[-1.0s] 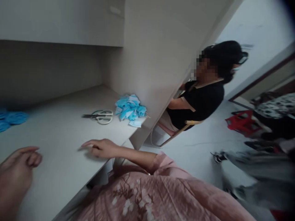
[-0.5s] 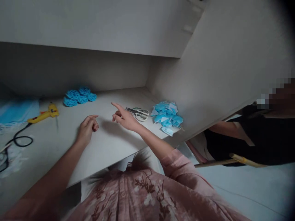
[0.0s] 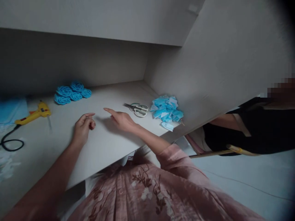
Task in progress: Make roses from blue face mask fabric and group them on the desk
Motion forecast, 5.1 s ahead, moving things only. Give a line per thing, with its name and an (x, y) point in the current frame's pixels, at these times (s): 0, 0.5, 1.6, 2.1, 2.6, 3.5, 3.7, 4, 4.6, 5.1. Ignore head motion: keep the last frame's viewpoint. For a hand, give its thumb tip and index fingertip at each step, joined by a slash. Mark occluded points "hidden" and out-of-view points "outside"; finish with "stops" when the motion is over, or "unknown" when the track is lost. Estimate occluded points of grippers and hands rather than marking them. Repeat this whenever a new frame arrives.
white-handled scissors: (137, 109) (134, 108) (138, 97) stops
small square of blue mask fabric: (167, 126) (167, 126) (167, 126) (167, 126) (166, 125) (108, 122) (108, 123) (106, 123) (108, 121) (106, 124)
left hand: (92, 117)/(94, 115) (94, 119)/(94, 115) (95, 119)/(96, 115) (93, 120)/(95, 115) (93, 120)/(94, 116) (106, 122)/(106, 125) (103, 121)/(102, 125) (101, 122)/(101, 128) (97, 118)/(101, 121) (101, 121)/(100, 126)
right hand: (113, 117)/(105, 108) (138, 111)/(135, 103) (120, 10)/outside (146, 84)/(135, 67) (167, 131)/(166, 127) (111, 120)/(113, 121) (110, 114)/(109, 121) (99, 118)/(108, 120) (105, 114)/(111, 118) (105, 114)/(111, 122)

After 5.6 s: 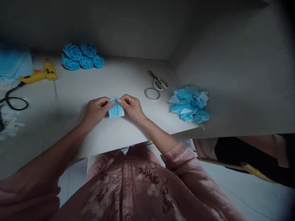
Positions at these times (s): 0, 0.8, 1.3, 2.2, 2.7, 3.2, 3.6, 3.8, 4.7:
small square of blue mask fabric: (116, 109) (112, 106) (116, 104) (107, 101) (110, 106) (111, 107) (113, 109) (115, 106) (117, 109)
left hand: (116, 102)/(112, 107) (114, 99)/(105, 107) (108, 94)/(109, 101) (108, 99)/(105, 99) (111, 99)/(106, 102) (111, 99)/(107, 103) (114, 102)/(112, 103) (112, 99)/(112, 99) (116, 104)/(111, 105)
right hand: (115, 98)/(120, 106) (118, 94)/(120, 102) (116, 98)/(125, 104) outside (110, 97)/(118, 100) (110, 98)/(117, 102) (113, 99)/(119, 104) (115, 96)/(121, 102) (115, 97)/(122, 102)

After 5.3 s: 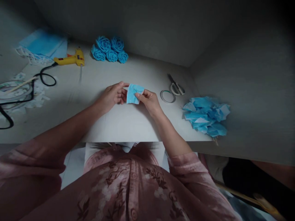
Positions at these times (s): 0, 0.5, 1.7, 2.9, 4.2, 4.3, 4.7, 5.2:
small square of blue mask fabric: (135, 94) (133, 98) (132, 99) (136, 96) (134, 92) (134, 92) (135, 90) (133, 98)
left hand: (127, 82)/(129, 90) (131, 95)/(125, 100) (130, 92)/(126, 95) (132, 91)/(129, 94) (134, 100)/(129, 101) (133, 100)/(128, 102) (125, 79)/(134, 95) (131, 98)/(132, 85)
right hand: (134, 93)/(138, 99) (135, 92)/(140, 100) (137, 88)/(136, 97) (134, 93)/(134, 86) (137, 91)/(137, 95) (137, 91)/(138, 94) (138, 91)/(135, 93) (137, 93)/(136, 90)

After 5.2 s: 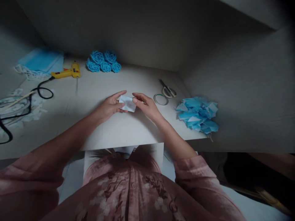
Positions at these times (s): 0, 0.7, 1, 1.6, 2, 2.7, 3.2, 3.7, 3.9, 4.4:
thin tape roll: (161, 99) (161, 99) (161, 99) (150, 104) stops
small square of blue mask fabric: (128, 104) (123, 106) (128, 106) (125, 106) (125, 106) (124, 106) (125, 103) (129, 106) (125, 96) (121, 92)
left hand: (126, 104)/(126, 92) (122, 101)/(124, 98) (123, 104)/(126, 101) (120, 99)/(123, 94) (120, 98)/(123, 94) (116, 97)/(118, 90) (125, 104)/(123, 91) (129, 109)/(129, 95) (124, 100)/(121, 88) (121, 95)/(121, 89)
right hand: (131, 99)/(131, 97) (125, 99)/(123, 97) (137, 100)/(130, 90) (150, 109)/(149, 109) (148, 107)/(146, 103) (126, 101)/(126, 101) (125, 99)/(125, 95) (128, 95)/(126, 88) (137, 89)/(134, 82) (130, 100)/(128, 94)

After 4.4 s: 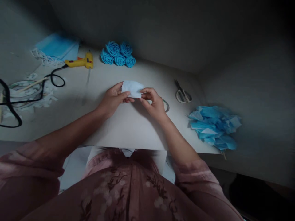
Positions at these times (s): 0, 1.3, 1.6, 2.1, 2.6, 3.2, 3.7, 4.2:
small square of blue mask fabric: (132, 90) (134, 94) (135, 94) (136, 97) (138, 93) (137, 106) (135, 98) (133, 94)
left hand: (132, 93)/(132, 86) (132, 93)/(133, 90) (131, 98)/(131, 86) (133, 100)/(134, 87) (135, 96)/(133, 96) (135, 104)/(132, 107) (132, 97)/(128, 101) (131, 93)/(127, 98)
right hand: (140, 99)/(139, 92) (139, 93)/(140, 93) (140, 93)/(140, 89) (135, 97)/(139, 83) unknown

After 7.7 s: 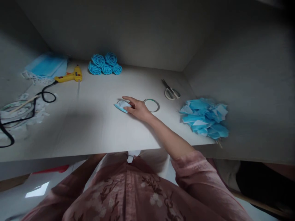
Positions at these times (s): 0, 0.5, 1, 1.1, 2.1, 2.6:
small square of blue mask fabric: (122, 106) (121, 107) (124, 99) (125, 99) (121, 105) (122, 106)
right hand: (124, 108)/(121, 98) (124, 109)/(119, 99) (125, 100)/(125, 88) (125, 100)/(125, 88) (125, 104)/(124, 96) unknown

